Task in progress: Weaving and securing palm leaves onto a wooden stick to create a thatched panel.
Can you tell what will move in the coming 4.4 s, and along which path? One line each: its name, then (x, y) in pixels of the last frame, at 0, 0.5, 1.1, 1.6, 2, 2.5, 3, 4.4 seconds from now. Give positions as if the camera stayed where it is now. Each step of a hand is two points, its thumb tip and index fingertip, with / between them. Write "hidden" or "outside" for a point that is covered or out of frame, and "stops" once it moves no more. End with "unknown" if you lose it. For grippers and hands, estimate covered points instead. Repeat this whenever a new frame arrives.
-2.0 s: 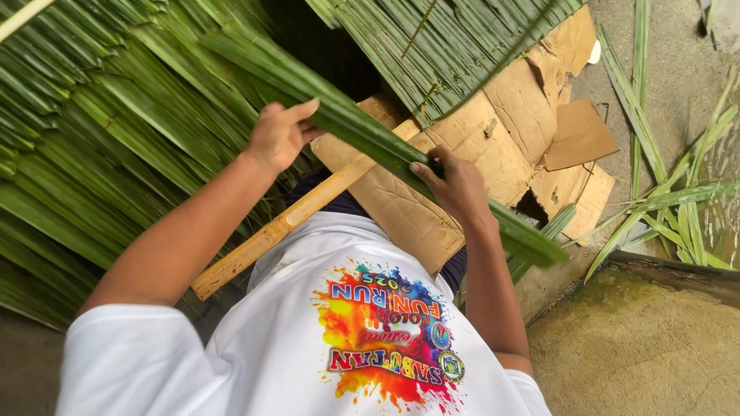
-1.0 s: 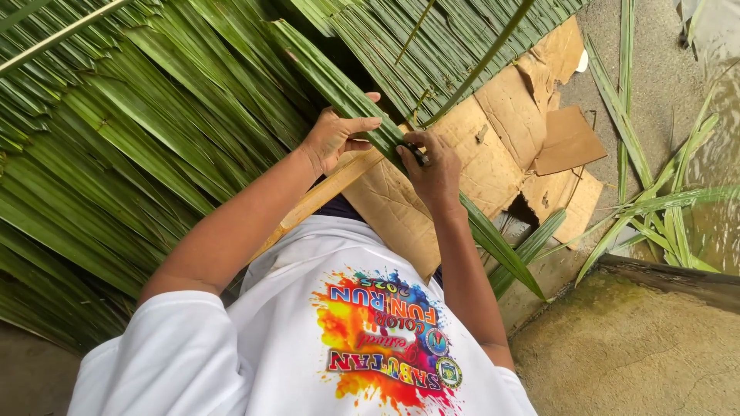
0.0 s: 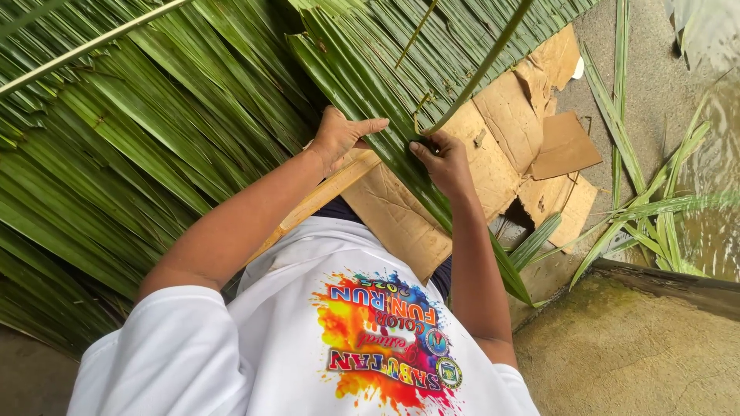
left hand: (384, 124)/(367, 127) (354, 122)/(335, 123) (375, 107)/(351, 106) (392, 128)/(369, 134) (389, 130)/(363, 132) (390, 133)/(359, 131) (389, 130)/(373, 136) (384, 131)/(353, 126)
right hand: (408, 145)/(411, 142) (406, 163)/(412, 163) (408, 143)/(417, 154) (403, 148)/(411, 151) (404, 146)/(419, 149) (405, 144)/(417, 154) (401, 145)/(420, 155) (405, 152)/(417, 156)

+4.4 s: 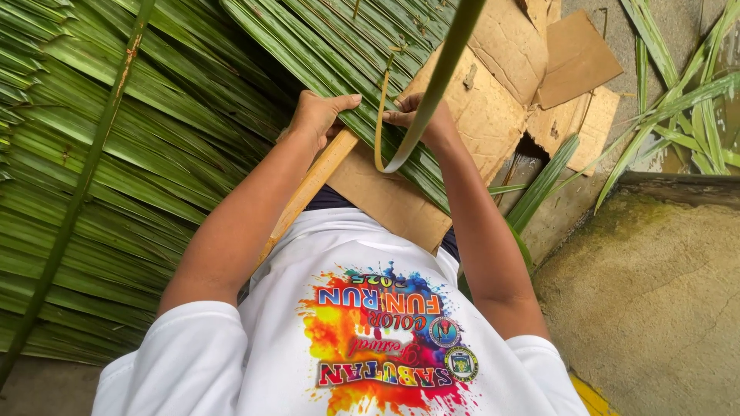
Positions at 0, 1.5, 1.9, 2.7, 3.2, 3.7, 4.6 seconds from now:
pair of long green palm leaves: (370, 120) (360, 105) (358, 86) (359, 93) (331, 73) (333, 72) (328, 76)
flat bamboo stick: (303, 194) (284, 217) (299, 213) (297, 222) (309, 218) stops
thatched palm leaf panel: (370, 35) (366, 50) (381, 60) (391, 50) (410, 44) (406, 38) (396, 40)
left hand: (353, 98)/(319, 98) (368, 81)/(342, 98) (392, 133)/(414, 120) (350, 90)/(360, 104) (376, 84)/(341, 97) (380, 87)/(344, 99) (371, 88)/(344, 104)
right hand: (381, 118)/(396, 118) (371, 93)/(383, 97) (390, 81)/(390, 86) (385, 90)/(390, 89) (400, 92)/(405, 106) (410, 96)/(410, 107) (395, 145)/(441, 82)

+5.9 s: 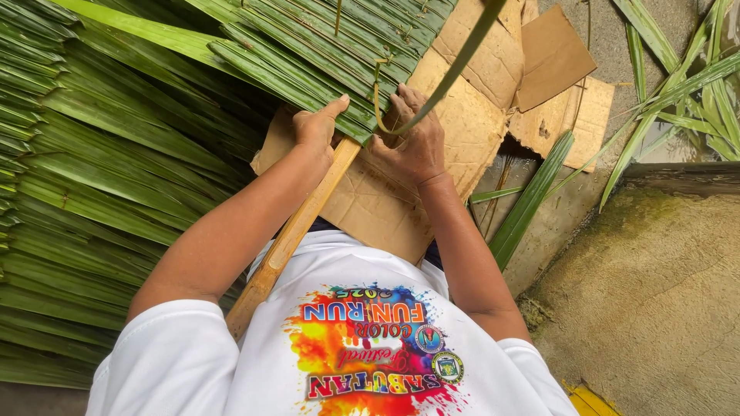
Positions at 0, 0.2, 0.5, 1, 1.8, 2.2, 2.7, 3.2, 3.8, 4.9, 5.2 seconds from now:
flat bamboo stick: (295, 231) (296, 230) (299, 227) (302, 226) (302, 220) (294, 229) (286, 241) (281, 253) (279, 249) (303, 212) (307, 212)
left hand: (347, 97)/(322, 114) (348, 98)/(324, 114) (349, 96)/(328, 112) (351, 96)/(331, 112) (357, 93)/(329, 111) (347, 101)/(332, 138) (360, 133)/(353, 143) (344, 128)/(342, 131) (360, 130)/(356, 137) (352, 101)/(330, 104) (354, 98)/(318, 104)
right hand: (375, 137)/(388, 94) (376, 136)/(388, 94) (377, 135)/(387, 98) (378, 132)/(386, 99) (367, 112)/(377, 118) (362, 110)/(372, 122) (368, 109)/(381, 118) (367, 111)/(379, 120) (367, 112)/(379, 120) (363, 107)/(378, 117) (360, 108)/(378, 116)

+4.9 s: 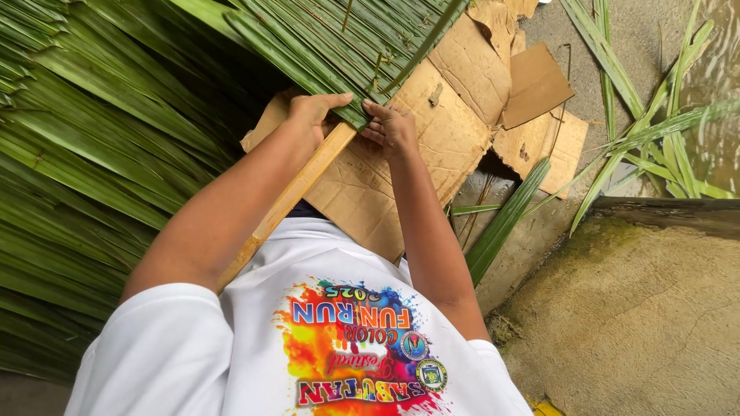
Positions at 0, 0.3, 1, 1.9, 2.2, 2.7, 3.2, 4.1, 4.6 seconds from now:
pair of long green palm leaves: (303, 69) (301, 70) (301, 69) (302, 72) (300, 79) (302, 66) (302, 66) (311, 82) (300, 79)
flat bamboo stick: (289, 199) (293, 199) (303, 195) (312, 185) (311, 182) (295, 189) (306, 178) (308, 199) (307, 197)
thatched palm leaf panel: (353, 40) (351, 39) (356, 42) (355, 48) (357, 47) (353, 42) (354, 38) (355, 34) (336, 36)
long thin binding strip: (428, 42) (428, 42) (428, 42) (428, 42) (428, 42) (428, 42) (428, 42) (428, 42) (519, 75)
left hand: (351, 98)/(328, 100) (353, 95)/(316, 99) (346, 103)/(327, 102) (340, 97)/(321, 100) (340, 97)/(317, 99) (338, 91)/(321, 86) (342, 79)/(311, 90) (352, 95)/(322, 106) (353, 92)/(322, 105)
right hand: (361, 100)/(374, 112) (358, 101)/(374, 111) (360, 103)/(379, 109) (362, 104)/(379, 108) (361, 102)/(378, 106) (360, 96)/(367, 105) (359, 95)/(367, 97) (369, 25)/(370, 16) (343, 21)/(342, 20)

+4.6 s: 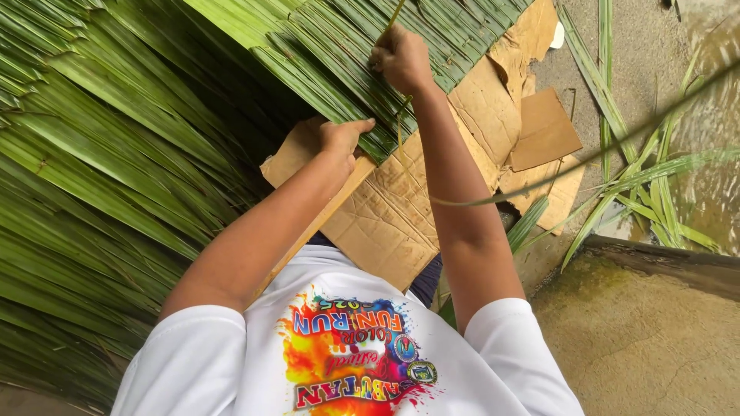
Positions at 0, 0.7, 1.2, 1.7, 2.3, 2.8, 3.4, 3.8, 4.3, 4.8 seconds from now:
pair of long green palm leaves: (324, 102) (334, 93) (334, 92) (332, 94) (330, 94) (331, 94) (332, 89) stops
flat bamboo stick: (320, 217) (316, 227) (322, 221) (320, 225) (317, 225) (314, 224) (309, 224) (302, 221) stops
thatched palm leaf panel: (364, 64) (385, 68) (385, 68) (384, 70) (377, 71) (377, 72) (375, 69) stops
long thin binding strip: (578, 164) (559, 158) (550, 175) (565, 145) (492, 133) (504, 138) (520, 149) (525, 167) (532, 154) (503, 145)
left hand: (376, 120)/(342, 126) (384, 119)/(360, 126) (385, 118)/(362, 122) (382, 124)/(361, 127) (382, 121)/(361, 124) (383, 120)/(364, 126) (385, 117)/(367, 122) (382, 115)/(353, 118) (383, 115)/(353, 118) (386, 112)/(373, 116)
right hand: (374, 50)/(373, 50) (417, 118)/(422, 118) (424, 118)/(427, 119) (413, 119)/(415, 114) (404, 118)/(403, 117) (408, 115)/(405, 116) (409, 115)/(408, 116) (410, 110)/(409, 112) (411, 109)/(408, 111) (401, 111)/(404, 111)

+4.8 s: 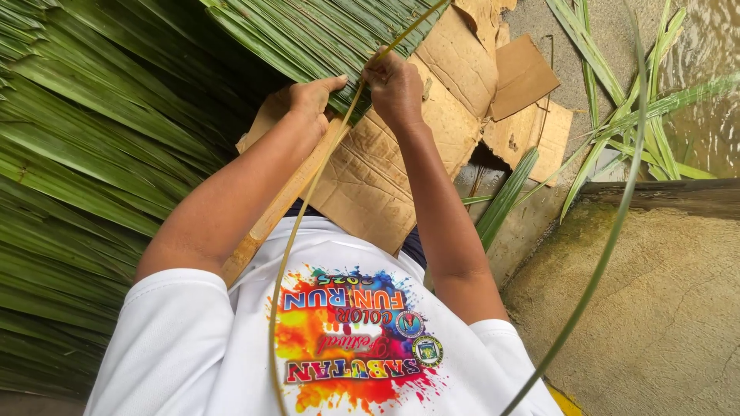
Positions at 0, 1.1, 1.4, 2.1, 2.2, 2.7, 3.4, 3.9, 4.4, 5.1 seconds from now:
pair of long green palm leaves: (289, 58) (275, 17) (276, 18) outside outside (261, 13) (253, 41) (251, 45) (252, 48) (259, 59)
flat bamboo stick: (284, 200) (254, 176) (252, 172) (239, 160) (236, 162) (238, 176) (243, 193) (241, 195) (241, 198) (246, 207)
thatched palm leaf panel: (330, 32) outside outside outside outside outside (314, 19) (309, 21) (310, 25) (317, 32)
long thin binding strip: (410, 28) (343, 62) outside (306, 18) outside (292, 116) (269, 196) (263, 209) (263, 213) (273, 226)
left hand: (350, 78)/(339, 85) (344, 38)/(318, 53) (340, 39)/(316, 46) (342, 10)/(333, 15) (341, 5)/(315, 15) (328, 30)/(284, 41) (316, 58)/(280, 75) (317, 60)/(279, 77) (310, 65)/(275, 81) (319, 72)/(279, 91)
right hand: (363, 72)/(365, 71) (359, 88)/(358, 80) (356, 87)/(346, 89) (349, 75)/(350, 80) (352, 78)/(362, 74) (345, 88)/(349, 91) (338, 88)/(350, 101) (336, 84)/(351, 93) (330, 116)/(341, 101) (337, 94)/(346, 106)

